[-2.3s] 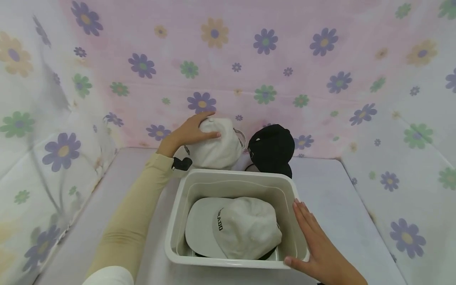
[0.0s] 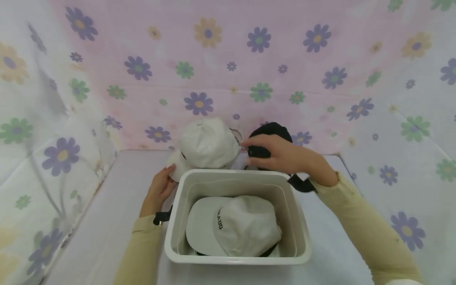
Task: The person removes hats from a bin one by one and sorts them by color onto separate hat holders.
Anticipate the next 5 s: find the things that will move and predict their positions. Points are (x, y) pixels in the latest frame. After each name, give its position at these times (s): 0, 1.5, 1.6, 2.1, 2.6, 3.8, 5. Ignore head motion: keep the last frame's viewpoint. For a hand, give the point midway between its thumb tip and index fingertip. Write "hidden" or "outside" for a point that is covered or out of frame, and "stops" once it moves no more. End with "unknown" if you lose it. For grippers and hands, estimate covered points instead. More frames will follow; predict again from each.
left hand: (170, 163) (168, 156) (168, 156) (166, 152) (169, 157) (172, 158) (176, 161)
right hand: (239, 154) (218, 132) (218, 131) (218, 132) (218, 138) (219, 141) (219, 145)

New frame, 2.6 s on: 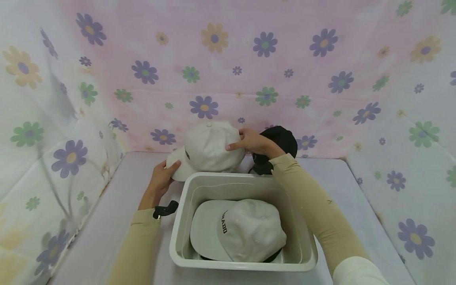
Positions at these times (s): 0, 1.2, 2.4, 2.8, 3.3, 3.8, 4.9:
left hand: (174, 160) (176, 160) (181, 164) (181, 164) (178, 168) (171, 157) (228, 157)
right hand: (223, 141) (224, 145) (224, 148) (224, 148) (228, 146) (243, 142) (280, 212)

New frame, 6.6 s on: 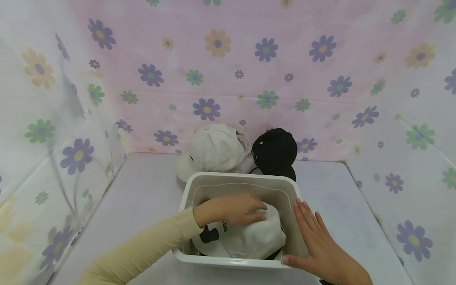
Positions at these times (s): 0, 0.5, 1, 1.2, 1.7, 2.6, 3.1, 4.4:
white baseball cap: (243, 235) (244, 239) (243, 235) (243, 234) (245, 232) (245, 233) (248, 230) (246, 181)
left hand: (261, 215) (263, 230) (252, 224) (251, 221) (251, 219) (254, 219) (255, 212) (235, 151)

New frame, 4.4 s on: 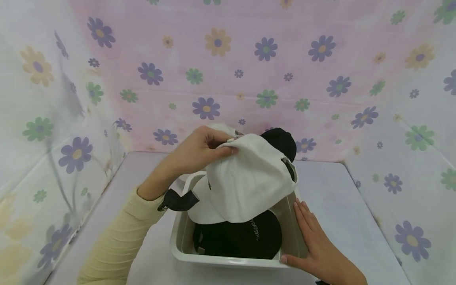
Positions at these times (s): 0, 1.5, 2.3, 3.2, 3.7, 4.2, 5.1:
white baseball cap: (244, 180) (218, 142) (220, 142) (218, 144) (217, 143) (217, 143) (212, 143)
left hand: (234, 150) (205, 118) (217, 117) (212, 127) (212, 124) (210, 122) (170, 129)
right hand: (283, 227) (283, 227) (283, 227) (283, 227) (283, 227) (283, 227) (261, 211)

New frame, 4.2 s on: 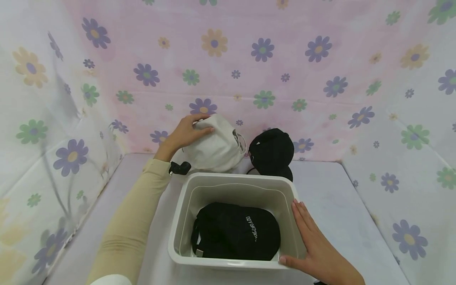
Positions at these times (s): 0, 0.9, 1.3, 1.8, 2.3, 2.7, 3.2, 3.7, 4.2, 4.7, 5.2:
left hand: (208, 123) (167, 131) (161, 149) (164, 162) (169, 157) (170, 151) (172, 144) (173, 154) (174, 157) stops
right hand: (281, 228) (259, 213) (226, 148) (219, 130) (223, 135) (229, 132) (222, 133) (221, 145) (221, 144) (222, 143) (221, 147)

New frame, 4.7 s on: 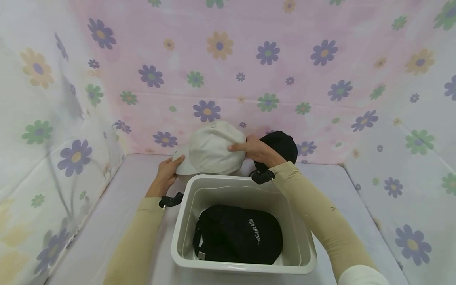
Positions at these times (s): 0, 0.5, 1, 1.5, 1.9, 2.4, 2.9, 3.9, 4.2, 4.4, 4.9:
black baseball cap with white lettering: (238, 235) (238, 235) (238, 235) (238, 235) (238, 235) (238, 235) (238, 235) (238, 235) (238, 235) (236, 247) (236, 245)
left hand: (179, 156) (180, 159) (178, 158) (178, 160) (179, 160) (174, 164) (165, 171) (188, 200) (191, 204) stops
right hand: (226, 145) (225, 149) (227, 152) (226, 158) (226, 159) (228, 158) (230, 154) (215, 229) (212, 232) stops

